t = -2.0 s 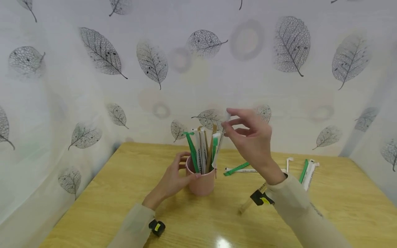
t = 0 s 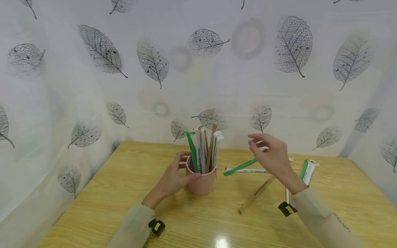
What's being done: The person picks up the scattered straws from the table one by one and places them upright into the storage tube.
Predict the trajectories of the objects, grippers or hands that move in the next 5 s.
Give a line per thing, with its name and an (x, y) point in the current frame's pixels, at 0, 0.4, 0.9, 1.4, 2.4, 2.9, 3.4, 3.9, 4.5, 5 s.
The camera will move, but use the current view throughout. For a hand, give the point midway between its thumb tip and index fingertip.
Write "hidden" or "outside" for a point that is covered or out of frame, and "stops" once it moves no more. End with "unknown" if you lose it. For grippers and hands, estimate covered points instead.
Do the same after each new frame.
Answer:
green paper-wrapped straw: (302, 176) (302, 176) (299, 183) (297, 187) (301, 155) (296, 154) (289, 153) (268, 153) (242, 141) (225, 139)
right hand: (250, 140) (301, 157) (303, 170) (301, 177) (305, 145) (300, 136) (295, 135) (272, 136) (249, 122) (232, 120)

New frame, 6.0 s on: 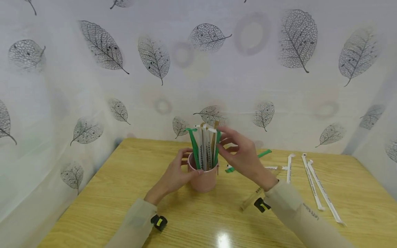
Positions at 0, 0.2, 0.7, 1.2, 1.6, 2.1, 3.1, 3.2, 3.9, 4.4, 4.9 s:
white paper-wrapped straw: (312, 183) (312, 183) (312, 183) (312, 183) (312, 183) (312, 183) (304, 182) (303, 182) (307, 176) (307, 164) (290, 149)
right hand: (218, 139) (217, 143) (215, 148) (217, 148) (232, 143) (284, 143) (305, 159) (305, 160) (306, 147) (307, 135) (296, 124)

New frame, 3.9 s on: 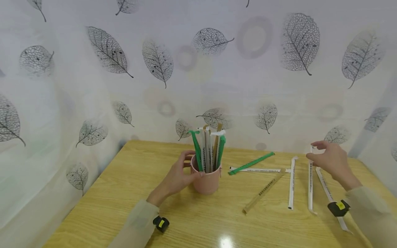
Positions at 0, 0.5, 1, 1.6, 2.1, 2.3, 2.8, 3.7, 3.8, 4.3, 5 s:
white paper-wrapped straw: (311, 179) (311, 167) (292, 151) (254, 137) (226, 136) (223, 142) (217, 153) (216, 160) (217, 160) (194, 163) (194, 163)
right hand: (310, 150) (310, 137) (299, 126) (266, 115) (235, 117) (228, 122) (218, 134) (218, 150) (219, 149) (235, 145) (307, 156)

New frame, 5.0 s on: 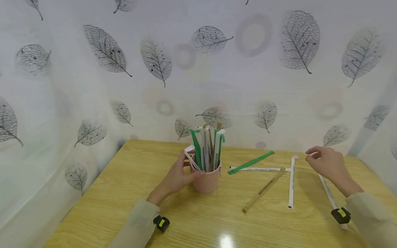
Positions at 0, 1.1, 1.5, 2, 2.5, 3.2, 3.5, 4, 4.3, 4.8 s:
white paper-wrapped straw: (330, 196) (328, 190) (328, 187) (315, 168) (304, 163) (275, 151) (258, 144) (231, 134) (223, 137) (219, 148)

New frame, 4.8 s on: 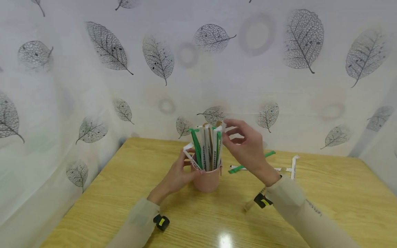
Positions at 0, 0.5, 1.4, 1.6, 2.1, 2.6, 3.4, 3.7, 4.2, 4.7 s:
white paper-wrapped straw: (220, 147) (216, 154) stops
white paper-wrapped straw: (293, 171) (293, 171) (293, 171) (293, 171) (293, 171) (294, 184) (301, 188) (300, 181) (293, 166) (267, 147)
right hand: (224, 130) (220, 143) (225, 142) (233, 144) (276, 152) (297, 162) (298, 164) (298, 155) (293, 136) (274, 125)

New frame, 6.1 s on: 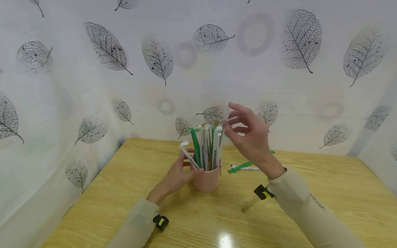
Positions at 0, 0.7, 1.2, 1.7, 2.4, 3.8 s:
white paper-wrapped straw: (221, 138) (218, 152) (218, 155) stops
brown paper-wrapped straw: (252, 202) (252, 202) (252, 202) (252, 202) (266, 190) (282, 169)
right hand: (226, 116) (220, 137) (219, 146) (229, 142) (277, 169) (290, 141)

